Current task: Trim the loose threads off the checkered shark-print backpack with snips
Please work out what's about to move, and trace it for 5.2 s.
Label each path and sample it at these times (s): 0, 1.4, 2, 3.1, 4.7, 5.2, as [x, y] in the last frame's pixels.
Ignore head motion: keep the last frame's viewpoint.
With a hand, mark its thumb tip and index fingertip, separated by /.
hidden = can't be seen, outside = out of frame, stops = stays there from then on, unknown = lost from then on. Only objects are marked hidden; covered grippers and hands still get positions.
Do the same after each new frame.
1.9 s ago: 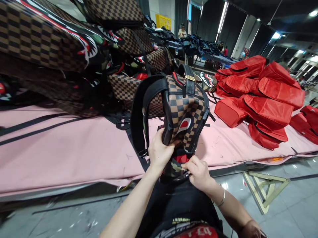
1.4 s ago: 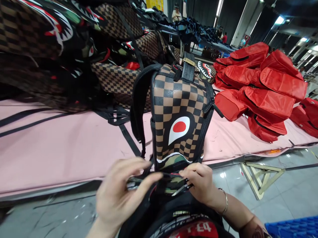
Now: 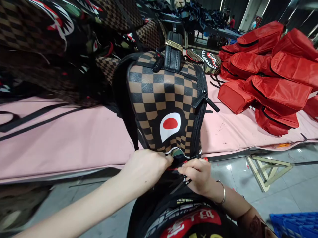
checkered shark-print backpack: [166, 112] [177, 110] [176, 110] [173, 116] [152, 120] [132, 112]
black thread snips with red ribbon: [187, 180] hidden hidden [184, 194] [216, 107] [176, 166]
left hand: [160, 163]/[162, 171] [163, 161]/[164, 167] [165, 156]/[170, 159] [170, 153]/[149, 133] [96, 135]/[110, 124] unknown
right hand: [182, 173]/[178, 172] [180, 173]/[180, 169] [183, 166]/[183, 163] [182, 179]/[183, 182] [212, 102]/[207, 97] [174, 160]/[171, 138]

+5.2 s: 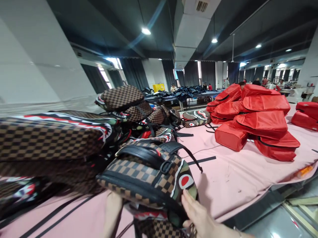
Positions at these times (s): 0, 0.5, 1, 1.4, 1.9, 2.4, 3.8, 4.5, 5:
checkered shark-print backpack: [152, 182] [136, 196] [139, 192] [138, 191] [143, 183] [140, 185] [139, 186] [133, 188] [133, 187]
black thread snips with red ribbon: [192, 230] outside outside outside outside outside outside outside outside
right hand: [189, 224]/[182, 196] outside/[152, 231] [181, 230]/[173, 228] [179, 230]/[175, 229] [184, 222]/[180, 226] outside outside outside outside/[181, 235]

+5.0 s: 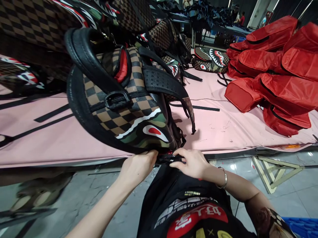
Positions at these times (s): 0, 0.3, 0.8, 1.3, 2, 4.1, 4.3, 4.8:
checkered shark-print backpack: [127, 102] [126, 102] [126, 102] [127, 101] [127, 104] [167, 141] [165, 142] [163, 142]
black thread snips with red ribbon: [175, 159] [172, 156] hidden hidden [170, 159] hidden [188, 172] [210, 170]
left hand: [155, 155]/[154, 157] [155, 155]/[154, 156] [153, 156]/[154, 156] [152, 158]/[153, 159] [144, 163]/[148, 159] [166, 172]/[166, 176] [159, 174]/[158, 178] [158, 157]/[158, 160]
right hand: [172, 164]/[175, 155] [167, 159]/[172, 155] [163, 161]/[170, 155] [160, 161]/[166, 155] [169, 161]/[172, 157] [174, 176]/[164, 169] [190, 175]/[180, 169] [209, 170]/[203, 166]

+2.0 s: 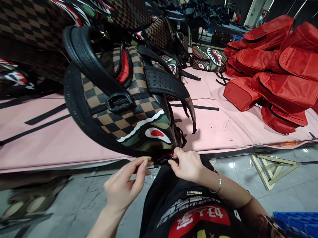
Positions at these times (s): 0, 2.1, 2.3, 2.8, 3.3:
checkered shark-print backpack: [127, 104] [167, 142] [165, 143] stops
black thread snips with red ribbon: [172, 160] hidden [189, 172] [212, 170] [228, 156]
left hand: [146, 164]/[149, 161] [167, 172]/[167, 177] [160, 175]/[159, 179] [159, 158]/[158, 161] [146, 157]/[154, 158]
right hand: [170, 162]/[174, 158] [175, 176]/[165, 170] [192, 175]/[182, 169] [210, 169]/[205, 166] [225, 152]/[218, 153]

